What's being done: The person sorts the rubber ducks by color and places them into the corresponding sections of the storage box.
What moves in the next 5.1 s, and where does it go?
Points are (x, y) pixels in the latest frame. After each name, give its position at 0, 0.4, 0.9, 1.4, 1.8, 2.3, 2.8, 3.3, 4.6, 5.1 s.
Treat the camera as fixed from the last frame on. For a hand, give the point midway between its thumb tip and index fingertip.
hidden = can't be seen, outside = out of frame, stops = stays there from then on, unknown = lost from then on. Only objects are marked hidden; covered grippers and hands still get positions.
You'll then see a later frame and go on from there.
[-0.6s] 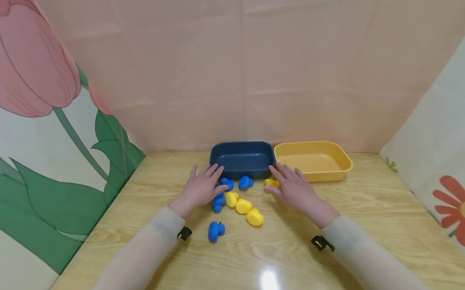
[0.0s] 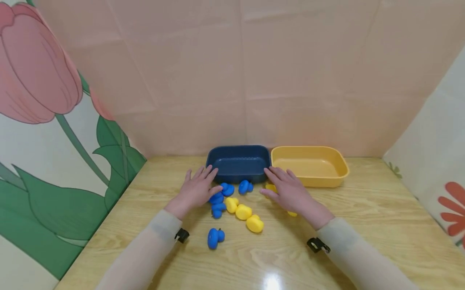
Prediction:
blue rubber duck: hidden (207, 195) (207, 195) (207, 195) (207, 195) (207, 195) (206, 194) (207, 193) (208, 177) (213, 162)
left hand: (228, 179) (224, 175) (219, 176) (214, 181) (214, 192) (214, 194) (216, 196) (217, 194) (217, 178) (221, 163)

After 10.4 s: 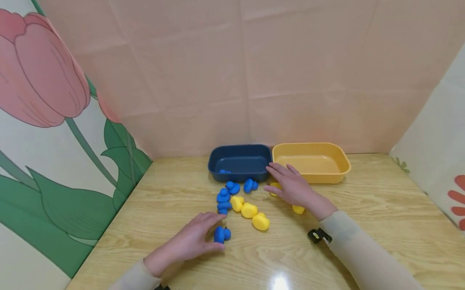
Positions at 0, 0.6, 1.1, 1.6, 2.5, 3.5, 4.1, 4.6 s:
blue rubber duck: (222, 234) (222, 234) (222, 225) (223, 192) (229, 161) (232, 164) (239, 169) (239, 169)
left hand: (235, 231) (235, 232) (233, 224) (233, 192) (237, 162) (239, 161) (237, 159) (232, 165)

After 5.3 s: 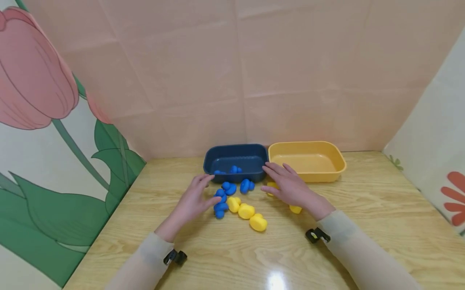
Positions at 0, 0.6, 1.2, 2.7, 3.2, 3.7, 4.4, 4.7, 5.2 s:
blue rubber duck: (220, 209) (220, 209) (220, 209) (218, 203) (217, 185) (220, 167) (224, 157) (224, 158) (222, 162)
left hand: (226, 187) (229, 200) (229, 202) (227, 204) (226, 186) (228, 168) (233, 158) stops

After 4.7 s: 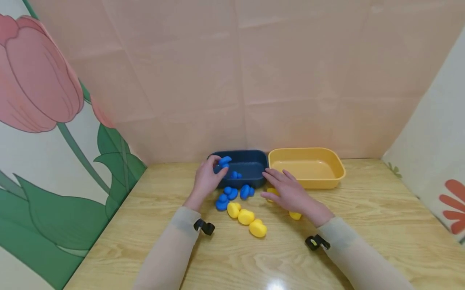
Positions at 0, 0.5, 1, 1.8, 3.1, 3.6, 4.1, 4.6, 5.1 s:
blue rubber duck: (222, 203) (222, 203) (222, 203) (222, 203) (222, 203) (222, 201) (222, 202) (220, 196) (221, 174)
left hand: (233, 164) (233, 166) (231, 165) (228, 176) (234, 199) (233, 202) (233, 203) (231, 197) (231, 175)

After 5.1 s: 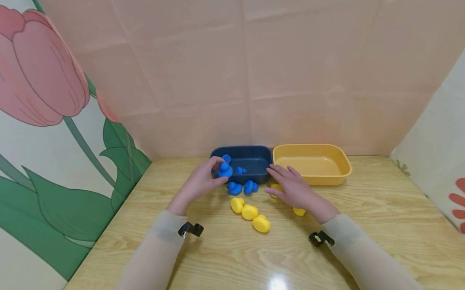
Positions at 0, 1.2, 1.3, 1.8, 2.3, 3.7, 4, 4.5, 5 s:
blue rubber duck: (225, 170) (227, 155) (227, 156) (229, 157) (242, 158) stops
left hand: (235, 171) (238, 155) (238, 155) (239, 156) (240, 153) (240, 176) (244, 183) (244, 188) (243, 189)

